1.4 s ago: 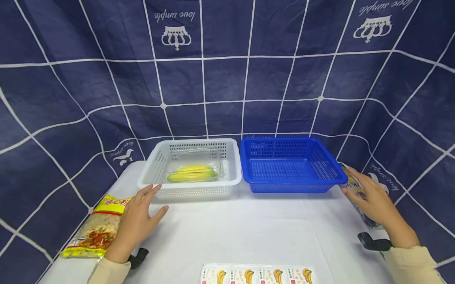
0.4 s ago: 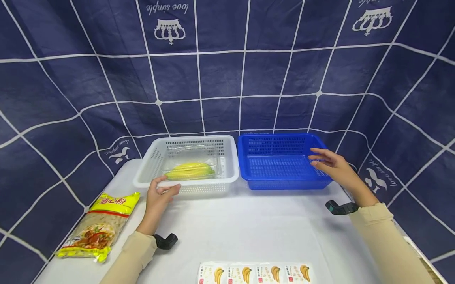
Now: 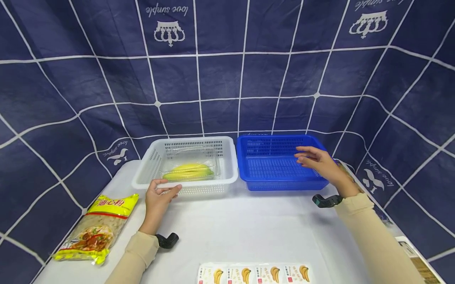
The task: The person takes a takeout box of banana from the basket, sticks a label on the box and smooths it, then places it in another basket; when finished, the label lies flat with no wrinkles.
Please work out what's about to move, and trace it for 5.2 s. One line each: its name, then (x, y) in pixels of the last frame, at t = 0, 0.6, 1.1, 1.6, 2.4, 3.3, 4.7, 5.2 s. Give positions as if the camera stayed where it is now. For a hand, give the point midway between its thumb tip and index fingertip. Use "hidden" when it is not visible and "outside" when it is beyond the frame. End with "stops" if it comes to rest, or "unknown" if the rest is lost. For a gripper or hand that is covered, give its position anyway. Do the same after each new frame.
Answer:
clear plastic box of bananas: (191, 163) (191, 163) (191, 163) (191, 163) (191, 163) (191, 163) (188, 160) (192, 150)
right hand: (297, 154) (273, 154) (251, 152) (232, 149) (212, 147) (206, 152) (205, 148) (212, 141)

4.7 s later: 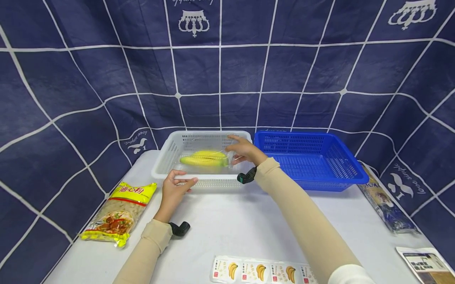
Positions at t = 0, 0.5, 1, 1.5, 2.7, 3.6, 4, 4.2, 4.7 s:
clear plastic box of bananas: (205, 154) (210, 144) (220, 148) (231, 166) (255, 205) (265, 212) stops
right hand: (223, 143) (231, 136) (246, 137) (260, 155) (283, 193) (292, 202) (292, 199) (292, 199) (297, 197)

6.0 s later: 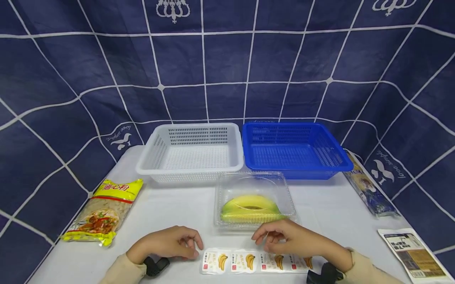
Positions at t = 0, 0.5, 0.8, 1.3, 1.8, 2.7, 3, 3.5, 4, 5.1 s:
white banana sticker label: (217, 261) (217, 261) (217, 261) (219, 262) (220, 261) (231, 258) (236, 256) (237, 258) (237, 262) (248, 212)
left hand: (195, 259) (195, 273) (195, 273) (204, 269) (212, 268) (196, 273) (196, 273) (195, 273) (195, 254) (204, 196)
right hand: (258, 246) (238, 266) (228, 268) (218, 267) (218, 268) (237, 265) (243, 263) (246, 259) (248, 261) (250, 212)

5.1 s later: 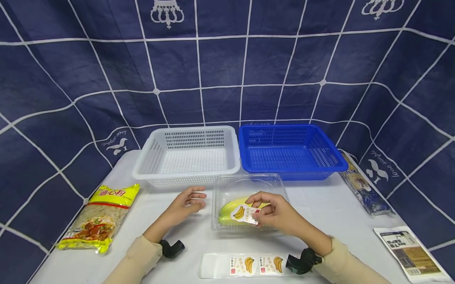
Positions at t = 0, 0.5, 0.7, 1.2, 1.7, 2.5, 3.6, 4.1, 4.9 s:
white banana sticker label: (245, 214) (255, 206) (254, 202) (251, 195) stops
left hand: (202, 199) (210, 193) (213, 192) (217, 192) (218, 195) stops
right hand: (248, 214) (253, 208) (255, 207) (251, 194) (253, 190) (251, 192) (247, 194) (247, 196) (257, 190)

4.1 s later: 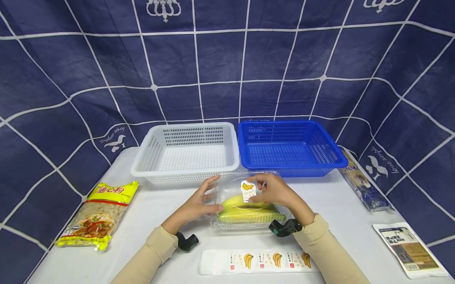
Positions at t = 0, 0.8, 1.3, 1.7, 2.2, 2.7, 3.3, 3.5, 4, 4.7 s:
clear plastic box of bananas: (250, 201) (250, 201) (250, 201) (250, 201) (250, 201) (250, 201) (251, 204) (250, 205) (247, 204) (242, 177)
white banana sticker label: (249, 191) (249, 192) (249, 192) (249, 192) (249, 192) (249, 192) (249, 194) (249, 196) (247, 193) (241, 165)
left hand: (217, 193) (218, 194) (218, 195) (218, 195) (218, 195) (218, 198) (217, 199) (218, 200) (212, 196) (204, 170)
right hand: (246, 193) (256, 187) (292, 165) (323, 154) (357, 148) (346, 158) stops

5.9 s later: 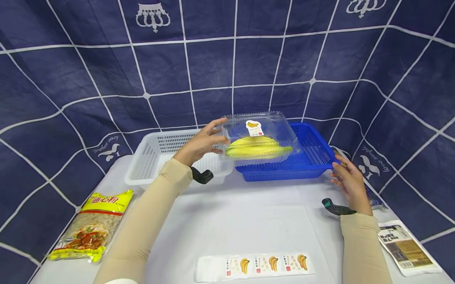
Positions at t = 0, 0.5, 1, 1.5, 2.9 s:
clear plastic box of bananas: (259, 138) (267, 137) (270, 142) (275, 149) (278, 151)
white banana sticker label: (254, 128) (265, 128) (269, 133) (275, 141) (276, 144)
left hand: (225, 130) (238, 128) (245, 131) (252, 138) (258, 147)

